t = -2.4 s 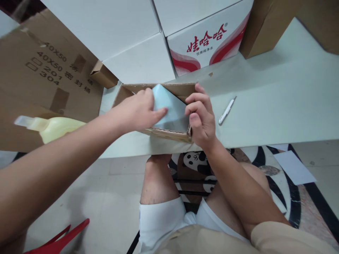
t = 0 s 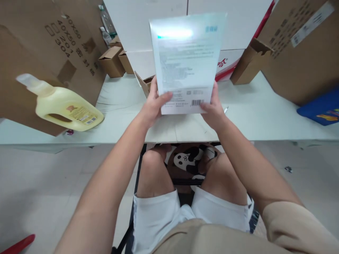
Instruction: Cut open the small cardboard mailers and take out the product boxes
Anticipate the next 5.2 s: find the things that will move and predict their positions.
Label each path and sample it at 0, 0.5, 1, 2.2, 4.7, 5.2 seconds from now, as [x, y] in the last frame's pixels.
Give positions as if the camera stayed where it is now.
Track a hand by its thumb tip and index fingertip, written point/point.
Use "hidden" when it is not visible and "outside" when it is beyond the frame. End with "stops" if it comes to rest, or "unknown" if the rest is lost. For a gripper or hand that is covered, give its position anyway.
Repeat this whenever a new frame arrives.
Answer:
light blue product box: [186, 64] [181, 103] [187, 115] [193, 104] [244, 82] [237, 73]
left hand: [173, 91]/[167, 76] [155, 110]/[171, 101] [166, 108]/[170, 110] [184, 114]/[174, 103] [185, 111]/[185, 116] [188, 111]/[188, 115]
right hand: [198, 104]/[204, 76] [198, 133]/[198, 107] [198, 130]/[211, 107] [209, 117]/[208, 101] [267, 86]/[266, 90] [260, 76]/[257, 80]

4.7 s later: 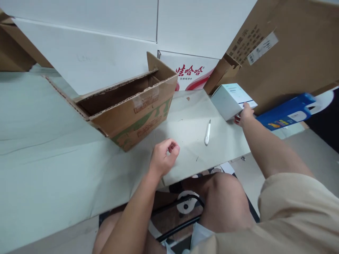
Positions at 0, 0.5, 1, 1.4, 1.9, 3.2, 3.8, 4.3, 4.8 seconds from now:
light blue product box: [233, 101] [222, 88] [214, 78] [214, 78] [214, 78] [214, 78] hidden hidden hidden
cardboard mailer with green print: [130, 109] [130, 109] [130, 109] [130, 109] [125, 116] [249, 102] [232, 83] [223, 80] [223, 80]
left hand: [177, 146]/[177, 152] [179, 142]/[179, 147] [180, 141]/[179, 145] [174, 144]/[171, 150] [135, 146]/[139, 158] [148, 145]/[153, 155] [152, 141]/[157, 151] [157, 139]/[161, 148] [139, 146]/[142, 160]
right hand: [243, 102]/[241, 105] [234, 91]/[232, 95] unknown

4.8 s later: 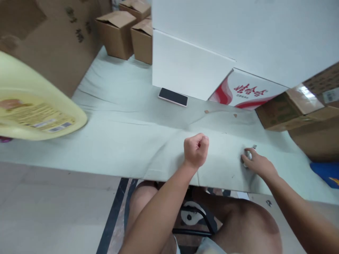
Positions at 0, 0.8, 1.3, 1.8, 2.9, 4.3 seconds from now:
white utility knife: [248, 155] [158, 97] [118, 47] [109, 33] [270, 159] [260, 143]
plain brown cardboard mailer: [117, 34] [117, 34] [117, 34] [120, 41] [212, 148] [212, 151]
left hand: [207, 137]/[201, 149] [158, 129]/[164, 141] [135, 128]/[143, 138] [133, 137]/[141, 148] [192, 143]/[189, 125] [203, 154]/[194, 131]
right hand: [241, 155]/[244, 151] [149, 102]/[157, 108] [112, 48]/[117, 51] [108, 39]/[116, 40] [242, 156]/[230, 139] [258, 148]/[263, 148]

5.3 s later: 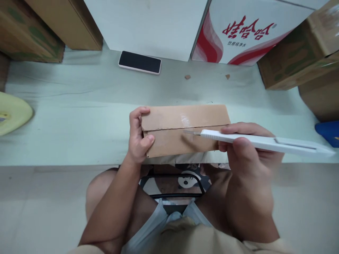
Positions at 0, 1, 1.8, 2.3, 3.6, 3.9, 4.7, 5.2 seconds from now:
white utility knife: [260, 143] [265, 147] [237, 119] [246, 120] stops
plain brown cardboard mailer: [184, 130] [185, 131] [185, 130] [183, 130] [189, 150] [187, 150] [190, 147] [173, 149]
left hand: [155, 141]/[147, 112] [155, 140]/[147, 111] [155, 139]/[146, 111] [153, 140]/[143, 110] [155, 141]/[171, 137] [139, 151]/[152, 140] [141, 140]/[128, 137] [127, 132]/[111, 147]
right hand: [234, 138]/[223, 133] [235, 130]/[226, 134] [225, 127]/[227, 117] [236, 125]/[220, 118] [231, 165]/[214, 162] [231, 163]/[201, 153] [246, 149]/[248, 158] [183, 170]/[169, 158]

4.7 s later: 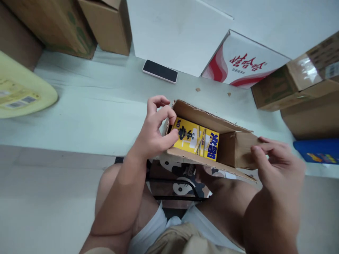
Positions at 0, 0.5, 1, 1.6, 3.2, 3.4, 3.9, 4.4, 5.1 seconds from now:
plain brown cardboard mailer: [209, 141] [202, 140] [201, 140] [199, 139] [112, 85] stops
yellow product box: [196, 139] [196, 139] [203, 141] [214, 145] [239, 126] [218, 118] [239, 54] [235, 105] [282, 126]
left hand: [174, 130]/[166, 126] [164, 122]/[148, 133] [160, 120]/[143, 132] [162, 117]/[146, 130] unknown
right hand: [252, 145]/[252, 154] [209, 154]/[196, 146] [182, 140]/[175, 139] [229, 153]/[207, 142] [235, 148]/[254, 110] [226, 133]/[245, 97] [224, 86]/[228, 65] [242, 115]/[233, 116] [293, 129]/[287, 137]

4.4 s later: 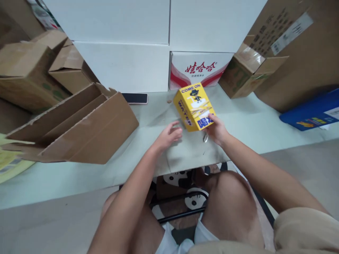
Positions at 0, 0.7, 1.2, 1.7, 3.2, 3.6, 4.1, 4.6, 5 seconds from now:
plain brown cardboard mailer: [82, 127] [82, 127] [82, 127] [82, 127] [95, 129] [111, 122] [228, 104] [253, 89] [238, 72]
yellow product box: [194, 107] [253, 109] [243, 93] [234, 83] [222, 77] [222, 77] [222, 77] [222, 77] hidden
left hand: [183, 129]/[179, 124] [181, 137]/[178, 142] [186, 141]/[178, 146] [185, 143]/[179, 147] [136, 139]/[134, 153] [91, 172]/[102, 185] [131, 133]/[131, 147] [145, 123]/[146, 132] [149, 120]/[149, 130]
right hand: [206, 114]/[203, 116] [265, 108]/[266, 117] [256, 93]/[255, 100] [241, 94]/[251, 87] [109, 94]/[114, 90] [139, 112]/[141, 110] [257, 122]/[262, 117] [271, 95]/[267, 97] [243, 83]/[232, 92]

